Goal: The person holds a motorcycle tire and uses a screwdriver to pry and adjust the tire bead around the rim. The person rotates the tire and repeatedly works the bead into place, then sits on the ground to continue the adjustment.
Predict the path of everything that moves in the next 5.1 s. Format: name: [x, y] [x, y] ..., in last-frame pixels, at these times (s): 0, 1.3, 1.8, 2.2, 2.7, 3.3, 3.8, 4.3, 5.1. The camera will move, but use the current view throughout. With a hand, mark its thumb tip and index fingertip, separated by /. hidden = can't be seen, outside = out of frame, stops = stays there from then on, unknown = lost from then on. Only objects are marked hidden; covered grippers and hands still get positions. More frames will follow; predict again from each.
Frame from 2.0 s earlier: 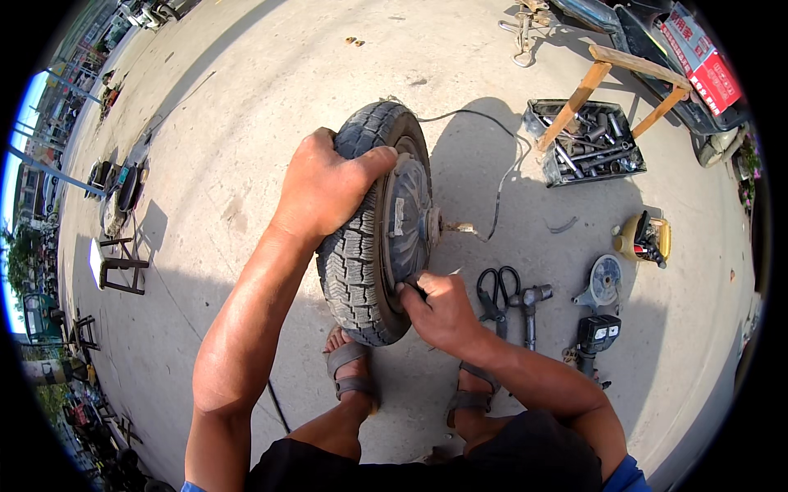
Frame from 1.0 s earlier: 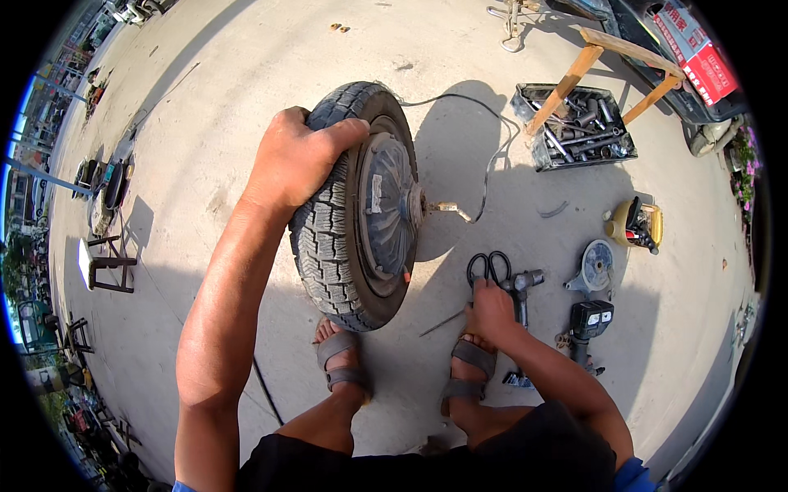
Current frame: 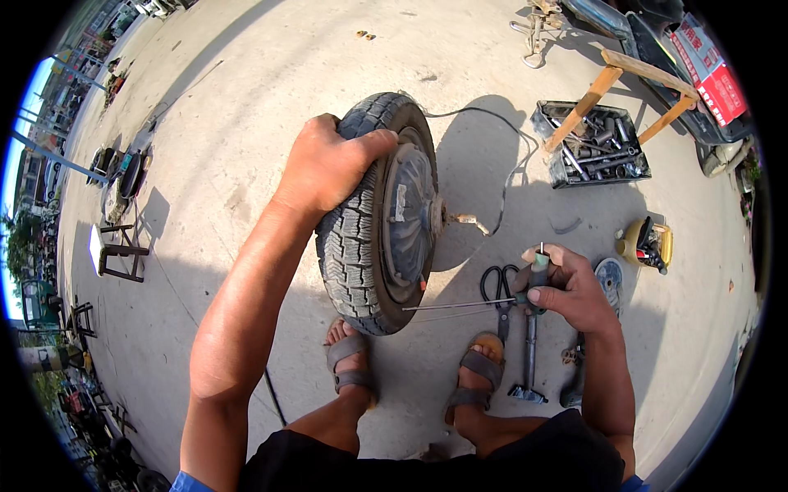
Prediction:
green T-handle screwdriver: [517, 299] [511, 286] [511, 277] [511, 264] [510, 261] [510, 274] [514, 269] [516, 264] [516, 282]
right hand: [529, 294]/[523, 259] [524, 293]/[521, 261] [521, 270]/[527, 229] [522, 283]/[527, 230] [515, 275]/[528, 239] [522, 255]/[535, 272] [553, 251]/[523, 247] [554, 288]/[522, 242] [547, 245]/[525, 249]

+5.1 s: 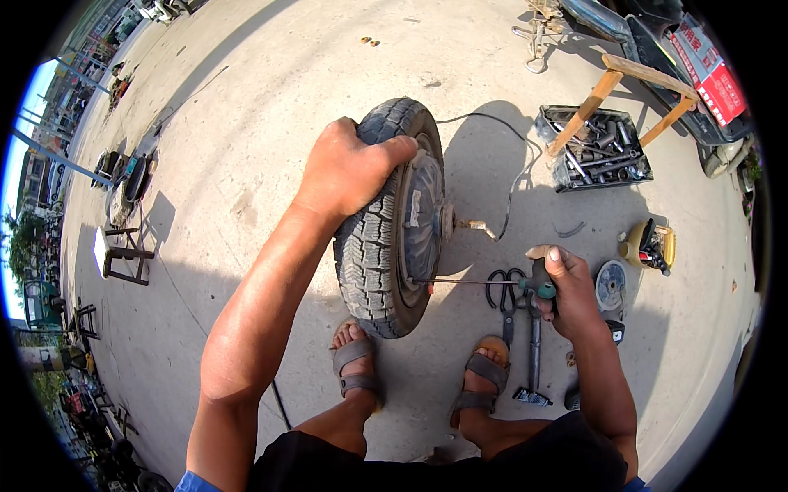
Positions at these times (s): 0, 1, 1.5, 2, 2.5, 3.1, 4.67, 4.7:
right hand: [550, 248]/[528, 252] [548, 266]/[532, 254] [540, 274]/[540, 280] [554, 266]/[537, 258] [544, 278]/[540, 282] [540, 285]/[534, 282] [545, 273]/[536, 274] [543, 275]/[535, 278]

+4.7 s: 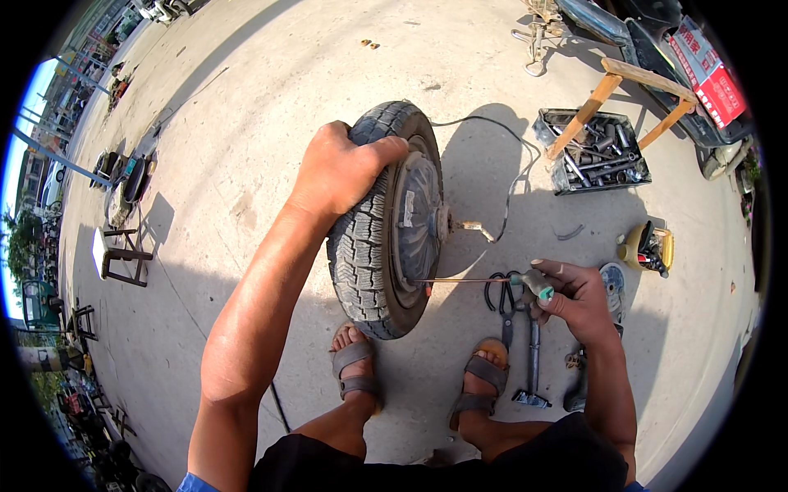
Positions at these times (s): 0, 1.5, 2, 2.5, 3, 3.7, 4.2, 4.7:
green T-handle screwdriver: [516, 279] [517, 288] [516, 282] [518, 291] [516, 290] [536, 262] [531, 256] [528, 241]
right hand: [543, 278]/[535, 281] [543, 272]/[532, 269] [538, 279]/[537, 286] [544, 283]/[534, 266] [529, 297]/[532, 279] [541, 270]/[541, 266] [534, 261]/[533, 263] [531, 236]/[530, 252]

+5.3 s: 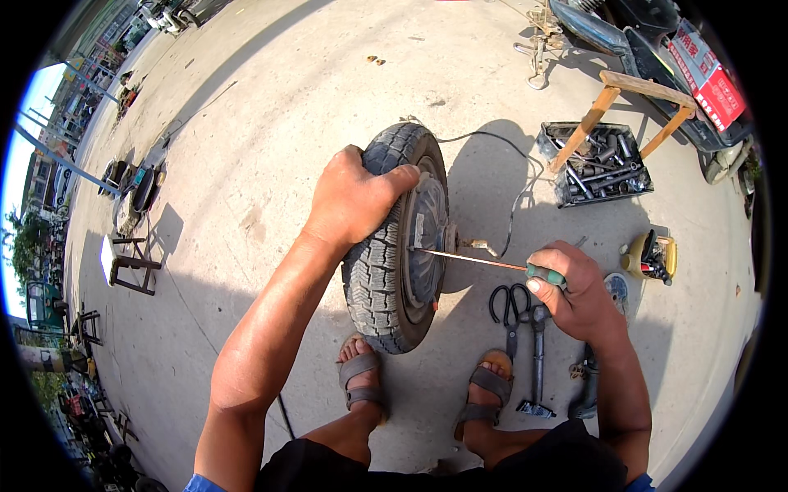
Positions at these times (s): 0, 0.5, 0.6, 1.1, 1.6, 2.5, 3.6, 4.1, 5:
right hand: [530, 283]/[535, 265] [529, 265]/[534, 263] [532, 262]/[532, 259] [573, 252]/[540, 213] [574, 248]/[543, 266] [555, 258]/[553, 278] [565, 246]/[561, 265] [564, 265]/[553, 243] [573, 273]/[548, 244]

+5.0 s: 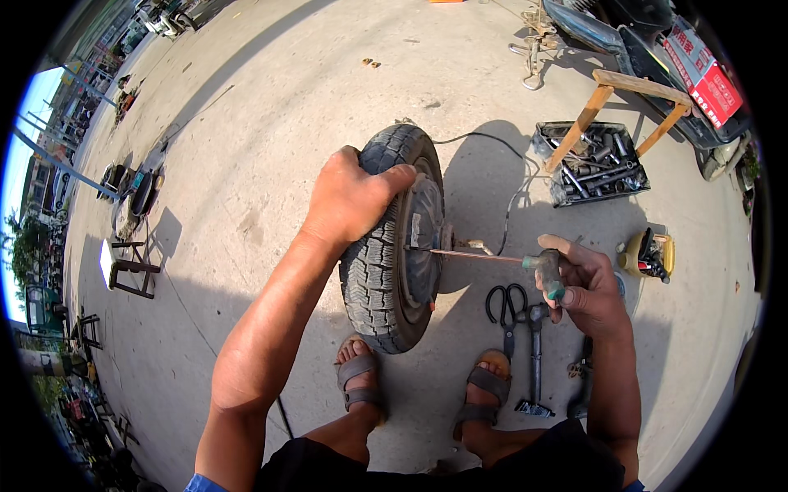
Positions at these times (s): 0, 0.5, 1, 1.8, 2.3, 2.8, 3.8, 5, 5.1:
green T-handle screwdriver: [527, 262] [539, 250] [546, 247] [545, 245] [526, 252] [528, 250] [529, 252] [521, 251] [517, 252]
left hand: [408, 173]/[368, 181] [413, 175]/[366, 179] [420, 172]/[377, 173] [416, 171]/[373, 173] [399, 177]/[360, 180] [401, 178]/[362, 177] [402, 177]/[366, 178] [393, 176]/[361, 179] [389, 176]/[358, 179]
right hand: [568, 271]/[542, 243] [566, 233]/[561, 263] [583, 233]/[564, 215] [566, 215]/[553, 219] [547, 262]/[538, 249] [547, 222]/[539, 207] [554, 227]/[534, 229] [548, 235]/[532, 217] [552, 261]/[530, 219]

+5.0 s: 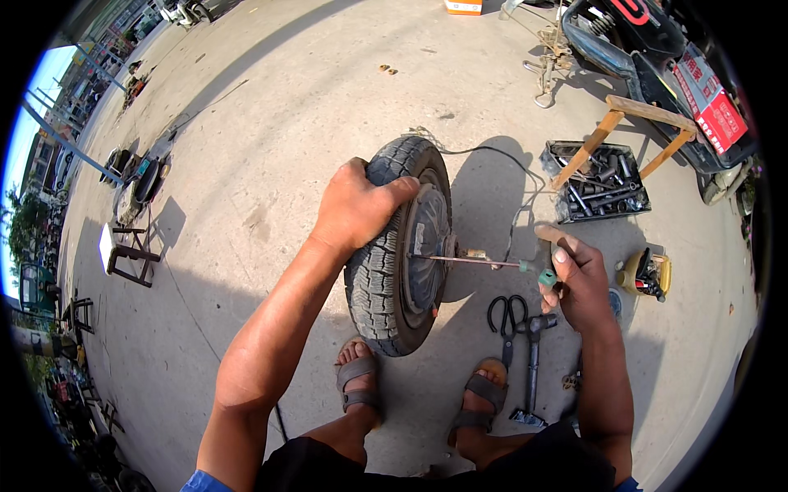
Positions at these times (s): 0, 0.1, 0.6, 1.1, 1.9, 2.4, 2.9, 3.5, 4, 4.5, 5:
scooter wheel with black tire and hub motor: [396, 246] [395, 247] [393, 247] [396, 247] [396, 247] [394, 246] [395, 247] [396, 246] [393, 247] [393, 248] [380, 254]
green T-handle screwdriver: [524, 266] [521, 266] [519, 264] [524, 265] [524, 267] [519, 264] [520, 264] [520, 267] [516, 269] [515, 260] [550, 282]
left hand: [408, 186]/[374, 185] [404, 185]/[371, 185] [402, 186]/[369, 189] [407, 187]/[373, 188] [405, 189]/[372, 187] [402, 186]/[371, 187] [408, 186]/[372, 190] [407, 185]/[371, 190] [399, 187]/[370, 188] [394, 188]/[365, 189] [359, 206]/[339, 212]
right hand: [552, 252]/[537, 233] [555, 277]/[535, 235] [534, 267]/[543, 277] [559, 256]/[530, 244] [549, 228]/[538, 221] [528, 284]/[524, 249] [536, 248]/[526, 259] [546, 246]/[520, 252] [540, 294]/[523, 250] [524, 261]/[518, 260] [558, 273]/[554, 282]

